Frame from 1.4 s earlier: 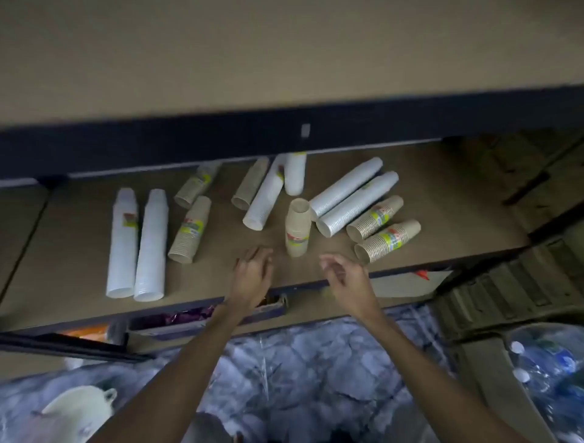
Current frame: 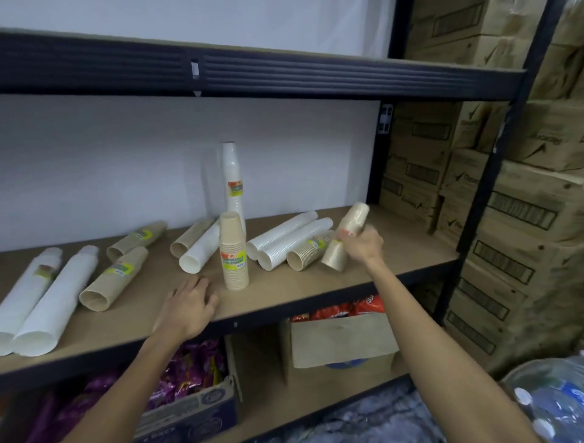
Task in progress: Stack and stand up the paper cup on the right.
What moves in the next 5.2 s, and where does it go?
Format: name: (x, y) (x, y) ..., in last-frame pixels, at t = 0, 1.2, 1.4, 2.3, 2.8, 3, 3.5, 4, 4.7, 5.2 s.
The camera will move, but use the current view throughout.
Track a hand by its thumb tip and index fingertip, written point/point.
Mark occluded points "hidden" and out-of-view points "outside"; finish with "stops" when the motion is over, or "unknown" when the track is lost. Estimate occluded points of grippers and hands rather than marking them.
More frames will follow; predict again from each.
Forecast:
brown paper cup stack: (346, 237) (355, 217) stops
brown paper cup stack: (310, 250) (360, 234) (356, 241) stops
white paper cup stack: (295, 243) (295, 243) (295, 243) (300, 223) (306, 195) (306, 195) (302, 192) stops
white paper cup stack: (281, 234) (281, 234) (281, 234) (281, 234) (281, 234) (281, 234) (273, 222) (282, 245) (265, 201) (264, 199)
right hand: (338, 233)/(354, 231) (346, 265)/(357, 252) (344, 271)/(356, 257) (284, 235)/(298, 229) (294, 228)/(308, 208) (294, 229)/(308, 214) (248, 232)/(247, 230) (270, 256)/(289, 250) (256, 239)/(269, 223) (225, 279)/(241, 252)

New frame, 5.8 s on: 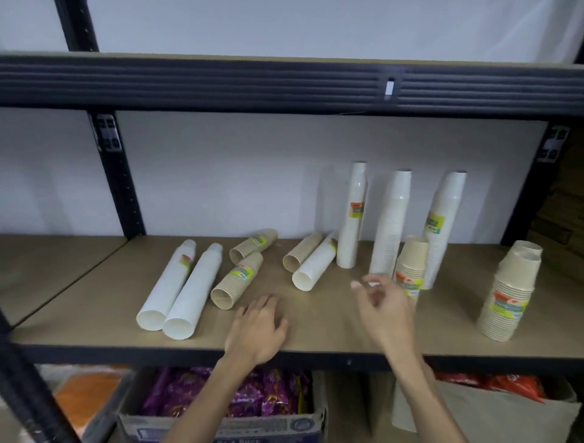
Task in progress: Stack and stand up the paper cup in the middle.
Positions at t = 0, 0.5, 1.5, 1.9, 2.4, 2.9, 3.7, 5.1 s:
white paper cup stack: (316, 263) (312, 273) (334, 229) stops
brown paper cup stack: (302, 252) (302, 252) (302, 252) (296, 269) (282, 236) (279, 231) stops
brown paper cup stack: (237, 280) (237, 280) (237, 280) (237, 280) (237, 280) (237, 280) (274, 261) (273, 262)
brown paper cup stack: (253, 246) (253, 246) (253, 246) (253, 246) (253, 246) (253, 246) (253, 246) (227, 240)
left hand: (285, 313)/(278, 293) (271, 313)/(268, 300) (278, 316)/(267, 292) (278, 315)/(269, 294) (272, 324)/(267, 297) (175, 266)/(180, 253) (142, 300)/(144, 288) (139, 297)/(145, 286)
right hand: (356, 282)/(365, 279) (301, 282)/(310, 285) (270, 251)/(273, 237) (286, 254)/(292, 245) (271, 253)/(291, 239) (248, 260)/(262, 280) (264, 286)/(283, 275) (217, 257)/(230, 248)

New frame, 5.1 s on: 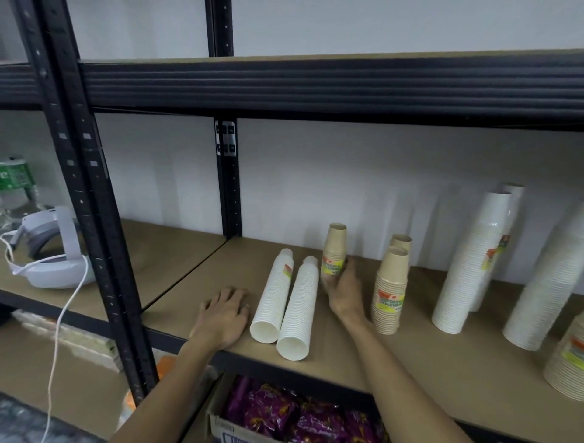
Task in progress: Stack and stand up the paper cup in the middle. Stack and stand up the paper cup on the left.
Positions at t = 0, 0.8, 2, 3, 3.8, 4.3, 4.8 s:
white paper cup stack: (299, 308) (302, 285) (319, 247) stops
white paper cup stack: (273, 295) (273, 295) (241, 304) (233, 232) stops
left hand: (245, 302)/(248, 290) (237, 305)/(243, 291) (218, 303)/(216, 288) (207, 303)/(210, 282) (207, 300)/(210, 283) stops
right hand: (323, 274)/(336, 265) (291, 295)/(307, 290) (242, 317)/(247, 322) (219, 284)/(236, 264) (221, 286)/(239, 266) (225, 304)/(251, 283) (302, 305)/(316, 281)

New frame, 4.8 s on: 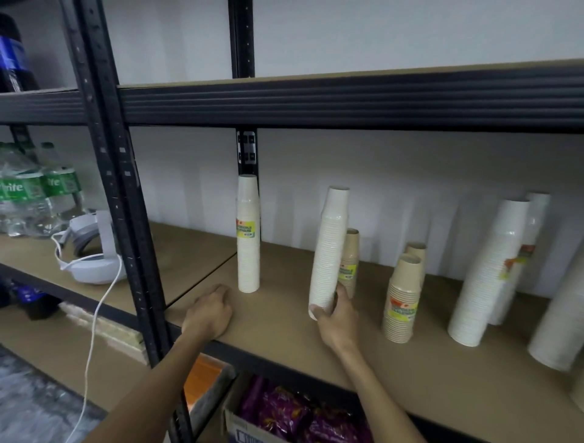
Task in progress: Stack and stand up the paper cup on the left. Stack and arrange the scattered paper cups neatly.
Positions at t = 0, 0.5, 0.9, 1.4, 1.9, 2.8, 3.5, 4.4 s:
brown paper cup stack: (414, 261) (414, 261) (414, 261) (414, 261) (414, 261) (414, 261) (414, 261) (402, 279)
brown paper cup stack: (402, 299) (402, 299) (402, 299) (402, 299) (402, 299) (403, 298) (367, 290) (367, 290)
brown paper cup stack: (349, 264) (349, 264) (349, 264) (349, 264) (346, 264) (333, 263) stops
white paper cup stack: (328, 253) (290, 239) (281, 242) (276, 239) stops
left hand: (226, 298)/(229, 287) (226, 298)/(228, 286) (224, 299)/(228, 285) (225, 297)/(228, 286) (225, 299)/(227, 287) (292, 331)/(292, 319) (345, 330)/(334, 306) (346, 331)/(336, 307)
right hand: (313, 308)/(329, 287) (259, 292)/(297, 275) (260, 293)/(284, 274) (263, 293)/(283, 274) (328, 290)/(359, 277) (395, 333)/(419, 327) (395, 309)/(416, 308) (381, 308)/(405, 295)

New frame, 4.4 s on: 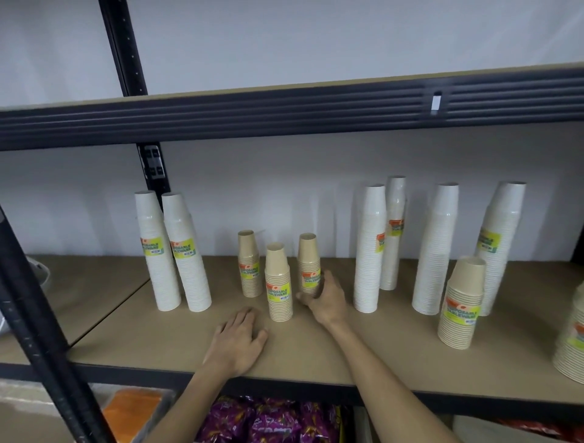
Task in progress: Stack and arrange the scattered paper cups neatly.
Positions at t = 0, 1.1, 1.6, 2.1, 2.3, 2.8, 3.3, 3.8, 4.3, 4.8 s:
white paper cup stack: (370, 249) (354, 246) (345, 244) stops
left hand: (265, 326)/(256, 305) (334, 342)/(333, 324) (335, 339)/(334, 317) (380, 337)/(384, 317) (377, 337)/(373, 311) (378, 334)/(375, 310) (378, 335)/(378, 313) (383, 333)/(382, 309) (387, 333)/(382, 309) (388, 334)/(382, 310)
right hand: (295, 296)/(316, 280) (340, 298)/(363, 280) (336, 294)/(359, 277) (410, 216)/(408, 205) (400, 189)/(391, 167) (397, 186)/(391, 174) (394, 185)/(393, 172) (426, 185)/(432, 165) (436, 189)/(438, 179) (431, 197)/(420, 180)

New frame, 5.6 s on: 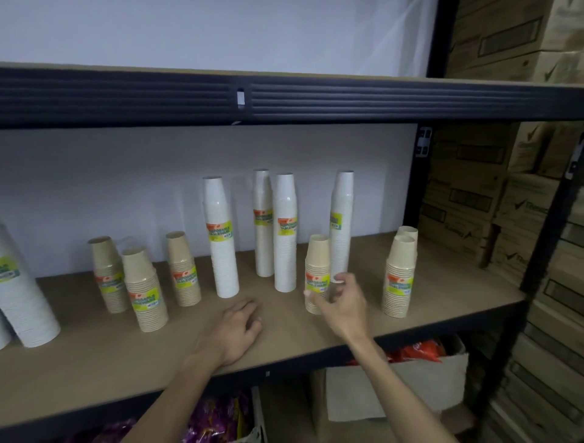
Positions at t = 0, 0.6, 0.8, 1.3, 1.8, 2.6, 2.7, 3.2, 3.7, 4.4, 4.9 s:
brown paper cup stack: (405, 248) (405, 248) (405, 248) (405, 248) (405, 248) (405, 248) (405, 248) (405, 248) (417, 265) (416, 265) (422, 267)
brown paper cup stack: (399, 277) (399, 277) (399, 277) (399, 277) (399, 277) (402, 277) (391, 275) (385, 273) stops
left hand: (260, 318)/(257, 298) (294, 319)/(298, 302) (292, 319)/(295, 308) (293, 319)/(296, 311) (292, 320)/(294, 317) (293, 319)/(295, 306) (293, 320)/(296, 307) (292, 320)/(296, 306) (292, 319)/(295, 306) (293, 319)/(295, 309) (262, 327)/(266, 317)
right hand: (306, 295)/(331, 281) (337, 239)/(350, 230) (331, 188)/(359, 166) (328, 196)/(329, 173) (333, 197)/(332, 167) (381, 297)/(403, 286) (377, 299)/(389, 284) (417, 287)/(426, 276) (408, 291)/(409, 268) (401, 290)/(415, 268) (373, 301)/(384, 307)

